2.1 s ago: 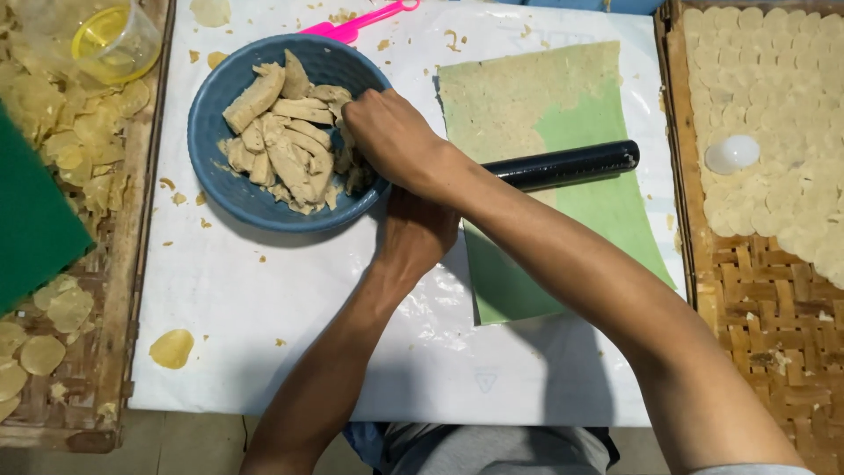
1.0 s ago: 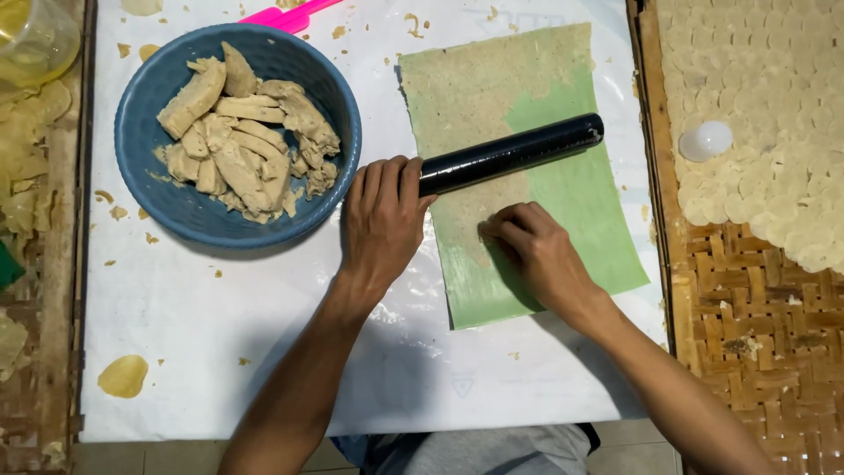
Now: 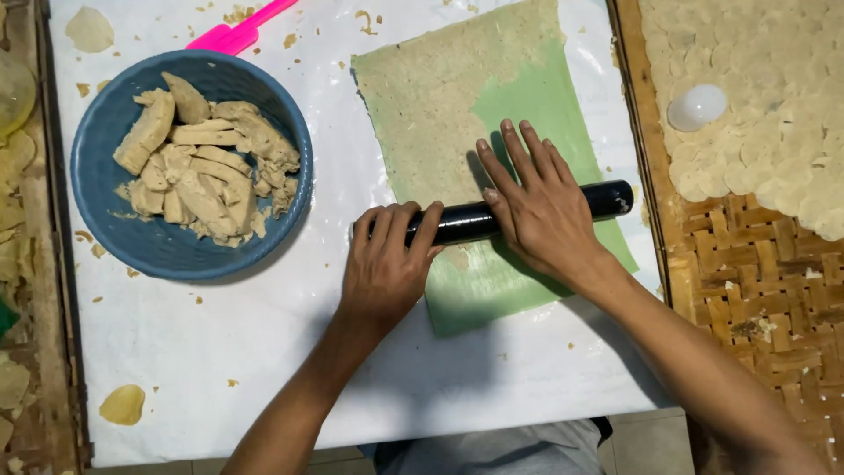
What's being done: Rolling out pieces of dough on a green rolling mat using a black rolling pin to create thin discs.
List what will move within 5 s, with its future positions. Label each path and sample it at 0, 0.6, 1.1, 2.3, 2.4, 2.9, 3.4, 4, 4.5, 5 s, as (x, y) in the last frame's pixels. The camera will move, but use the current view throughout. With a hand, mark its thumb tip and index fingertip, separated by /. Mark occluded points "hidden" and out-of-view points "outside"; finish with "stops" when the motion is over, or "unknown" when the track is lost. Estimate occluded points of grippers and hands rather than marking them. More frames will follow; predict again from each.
black rolling pin: (493, 219) (494, 209) (494, 230) (507, 286) (510, 289) (506, 261) (459, 187) (484, 221) (487, 195) (482, 193)
left hand: (445, 240)/(437, 203) (459, 246)/(418, 184) (441, 188)/(400, 141) (487, 354)/(458, 301) (475, 348)/(461, 305) (439, 291)/(429, 256) (397, 160)/(354, 114) (448, 235)/(407, 179) (422, 180)/(389, 114) (426, 173)/(389, 105)
right hand: (488, 186)/(477, 145) (478, 185)/(479, 126) (473, 184)/(490, 123) (515, 328)/(514, 287) (517, 320)/(521, 290) (507, 278)/(507, 233) (458, 139)/(455, 87) (496, 221)/(496, 162) (286, 147)/(280, 135) (249, 150)/(247, 134)

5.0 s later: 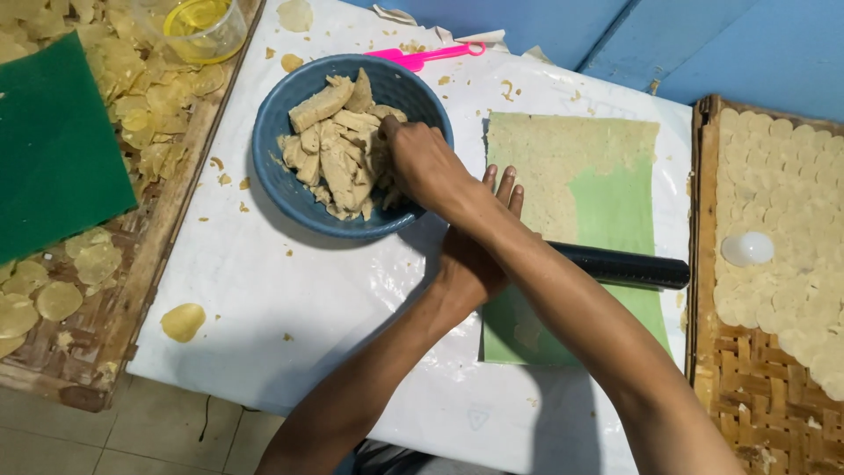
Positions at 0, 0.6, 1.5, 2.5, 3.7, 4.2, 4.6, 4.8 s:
black rolling pin: (570, 260) (575, 262) (571, 264) (571, 268) (570, 276) (566, 279) (550, 279) (546, 277)
small lump of dough: hidden (375, 150) (377, 165) (493, 292) (498, 288) (543, 290) hidden hidden
left hand: (524, 228)/(520, 166) (535, 236)/(531, 170) (540, 239)/(534, 172) (515, 228)/(501, 216) (517, 242)/(507, 233) (487, 276)/(508, 246) (477, 286)/(493, 244) (487, 287)/(489, 246)
right hand: (386, 159)/(387, 147) (390, 154)/(376, 128) (387, 191)/(374, 161) (497, 297)/(499, 292) (508, 309)/(500, 296) (543, 288)/(539, 279) (573, 235)/(566, 224) (556, 235)/(548, 220)

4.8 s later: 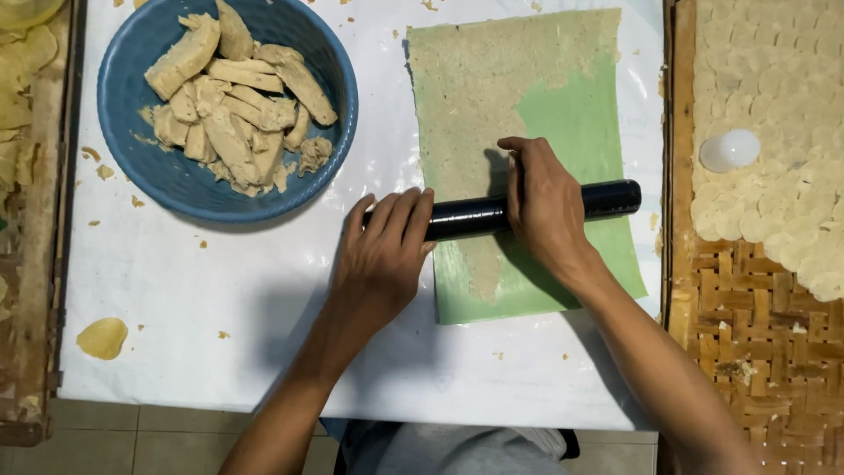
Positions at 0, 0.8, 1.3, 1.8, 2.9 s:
black rolling pin: (502, 214) (509, 192) (503, 211) (506, 253) (521, 314)
left hand: (437, 236)/(433, 188) (446, 179)/(415, 120) (452, 146)/(417, 94) (455, 239)/(418, 183) (463, 337)/(450, 312)
right hand: (513, 161)/(501, 143) (524, 109)/(521, 87) (524, 119)/(524, 89) (522, 206)/(516, 177) (546, 296)/(548, 274)

